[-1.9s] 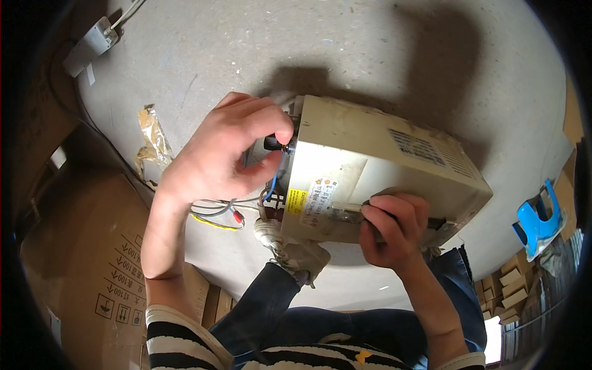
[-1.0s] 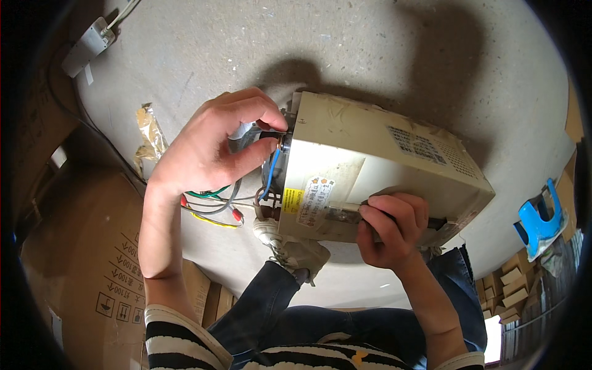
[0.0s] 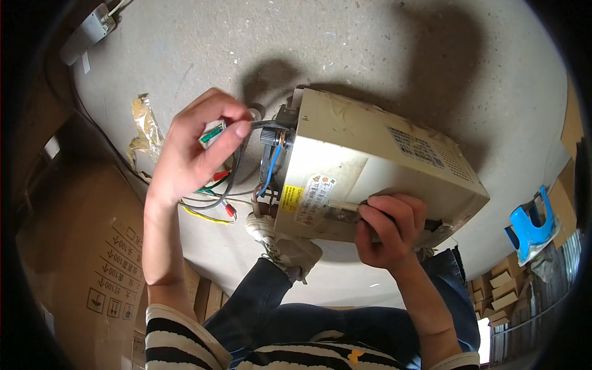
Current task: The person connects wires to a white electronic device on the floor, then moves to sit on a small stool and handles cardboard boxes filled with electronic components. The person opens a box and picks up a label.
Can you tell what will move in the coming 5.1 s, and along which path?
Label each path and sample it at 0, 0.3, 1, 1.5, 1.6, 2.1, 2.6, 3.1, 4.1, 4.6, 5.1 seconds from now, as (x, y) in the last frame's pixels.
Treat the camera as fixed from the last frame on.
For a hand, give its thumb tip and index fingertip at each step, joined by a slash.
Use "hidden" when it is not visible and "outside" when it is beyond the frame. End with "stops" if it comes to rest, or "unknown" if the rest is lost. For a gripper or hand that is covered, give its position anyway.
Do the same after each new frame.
white metal power supply unit with handle: (372, 170) (372, 172) (372, 171) (372, 171) (372, 171) (370, 170) (371, 170) (373, 172) (371, 174) (372, 175) (352, 175)
white cable with blue and brown wire ends: (271, 169) (271, 169) (271, 169) (271, 169) (271, 169) (271, 169) (271, 169) (271, 174) (265, 181) (266, 182) (268, 170)
left hand: (248, 135)/(246, 124) (259, 132)/(255, 138) (264, 149)/(270, 129) (264, 148)/(269, 126) (263, 149)/(268, 127) (257, 150)/(267, 129) (268, 144)/(272, 120) (265, 146)/(273, 122) (258, 149)/(270, 125) (264, 146)/(274, 131) (257, 146)/(261, 120)

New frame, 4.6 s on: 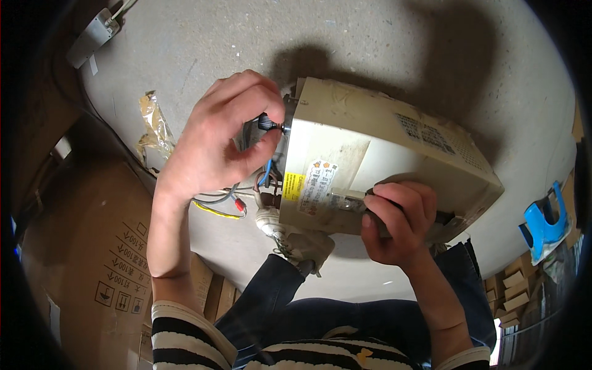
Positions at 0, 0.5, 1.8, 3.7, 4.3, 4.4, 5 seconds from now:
white metal power supply unit with handle: (379, 165) (360, 168) stops
white cable with blue and brown wire ends: (267, 169) (271, 157) (269, 184) (268, 153) stops
left hand: (265, 133)/(274, 118) (259, 134)/(262, 107) (271, 130)/(256, 105) (261, 114)/(269, 108) (260, 112)/(262, 120) (265, 116)/(264, 128) (266, 107)/(263, 121)
right hand: (372, 212)/(370, 201) (370, 168)/(359, 151) (257, 94)/(263, 100) (269, 87)/(288, 110) (273, 85)/(293, 108) (272, 86)/(292, 109) (266, 87)/(284, 103)

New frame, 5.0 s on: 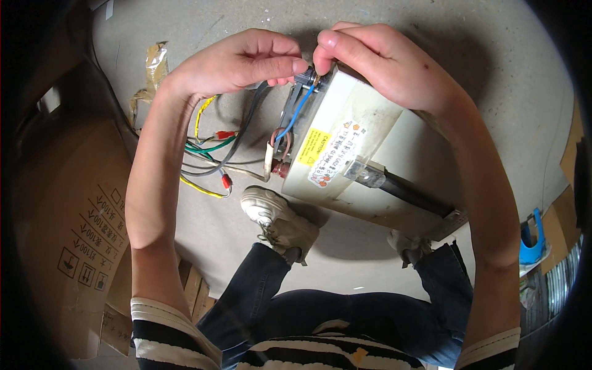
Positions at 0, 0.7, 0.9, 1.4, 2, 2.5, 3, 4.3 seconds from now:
white cable with blue and brown wire ends: (296, 114) (298, 112) (301, 113) (308, 109) (324, 109) (333, 94) (328, 97) (334, 93)
left hand: (308, 66)/(296, 82) (287, 78)/(282, 73) (275, 127)/(258, 127) (288, 146)/(279, 148) (296, 149)/(291, 158) (309, 147)/(302, 148) (310, 142)/(303, 143) (305, 138)/(308, 145)
right hand: (321, 44)/(322, 70) (346, 51)/(337, 63) (324, 49)/(327, 53) (317, 63)/(324, 63) (322, 69)/(327, 71) (331, 67)/(349, 60) (320, 72)/(333, 69) (331, 64)/(341, 54)

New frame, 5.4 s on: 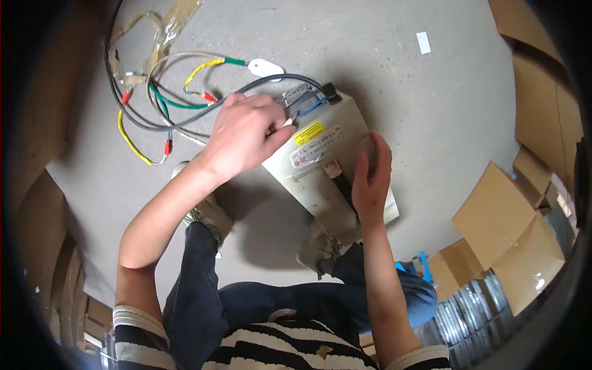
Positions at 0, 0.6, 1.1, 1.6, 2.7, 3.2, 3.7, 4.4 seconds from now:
left hand: (285, 130)/(273, 128) (279, 123)/(271, 125) (285, 121)/(279, 121) (291, 118)/(282, 120) (286, 120)/(278, 120) (285, 115)/(276, 114) (291, 121)/(280, 121) (321, 86)/(319, 90)
right hand: (361, 154)/(374, 133) (341, 158)/(364, 135) stops

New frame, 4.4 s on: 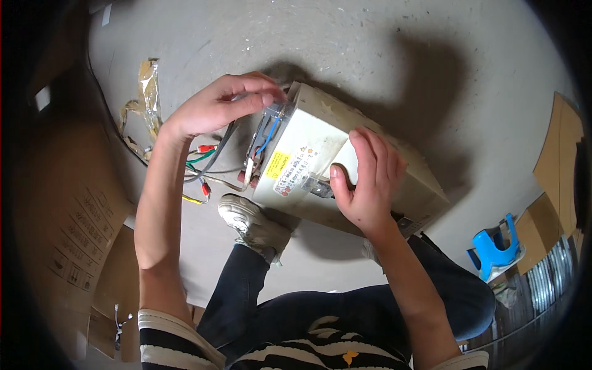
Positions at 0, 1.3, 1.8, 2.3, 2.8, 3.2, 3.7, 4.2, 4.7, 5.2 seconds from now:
white cable with blue and brown wire ends: (269, 136) (269, 136) (269, 136) (269, 136) (269, 136) (269, 136) (269, 136) (269, 136) (269, 136) (280, 127)
left hand: (270, 104)/(281, 103) (274, 115)/(279, 99) (277, 116)/(273, 98) (268, 105)/(277, 99) (283, 99)/(277, 103) (277, 105)/(278, 102) (275, 100)/(277, 94) (279, 99)/(279, 94) (273, 126)/(260, 116) (274, 154)/(265, 142)
right hand: (337, 169)/(353, 135) (343, 165)/(360, 132) (343, 164)/(359, 131) (341, 161)/(359, 129) (344, 162)/(361, 130) (344, 162)/(361, 130) (345, 160)/(361, 129) (347, 161)/(365, 127) (349, 159)/(368, 125) (366, 125)/(355, 108)

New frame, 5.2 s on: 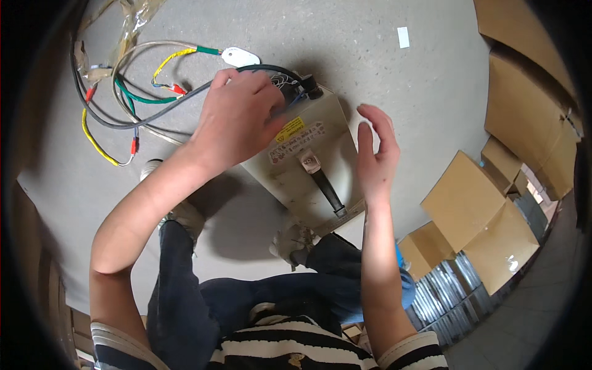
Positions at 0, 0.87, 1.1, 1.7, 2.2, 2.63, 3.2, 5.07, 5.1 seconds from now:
white cable with blue and brown wire ends: (297, 99) (305, 97) (306, 99) (309, 98) (312, 97) hidden hidden hidden hidden
left hand: (275, 120)/(276, 105) (286, 107)/(282, 105) (287, 109)/(282, 106) (294, 114)/(286, 106) (301, 107)/(293, 105) (302, 111)/(298, 106) stops
right hand: (360, 125)/(359, 111) (342, 97)/(332, 89) (340, 95)/(332, 88) (338, 98)/(330, 90) (336, 99)/(329, 90) (336, 101)/(331, 91) (329, 107)/(324, 91) (343, 97)/(332, 90) (343, 97)/(332, 90)

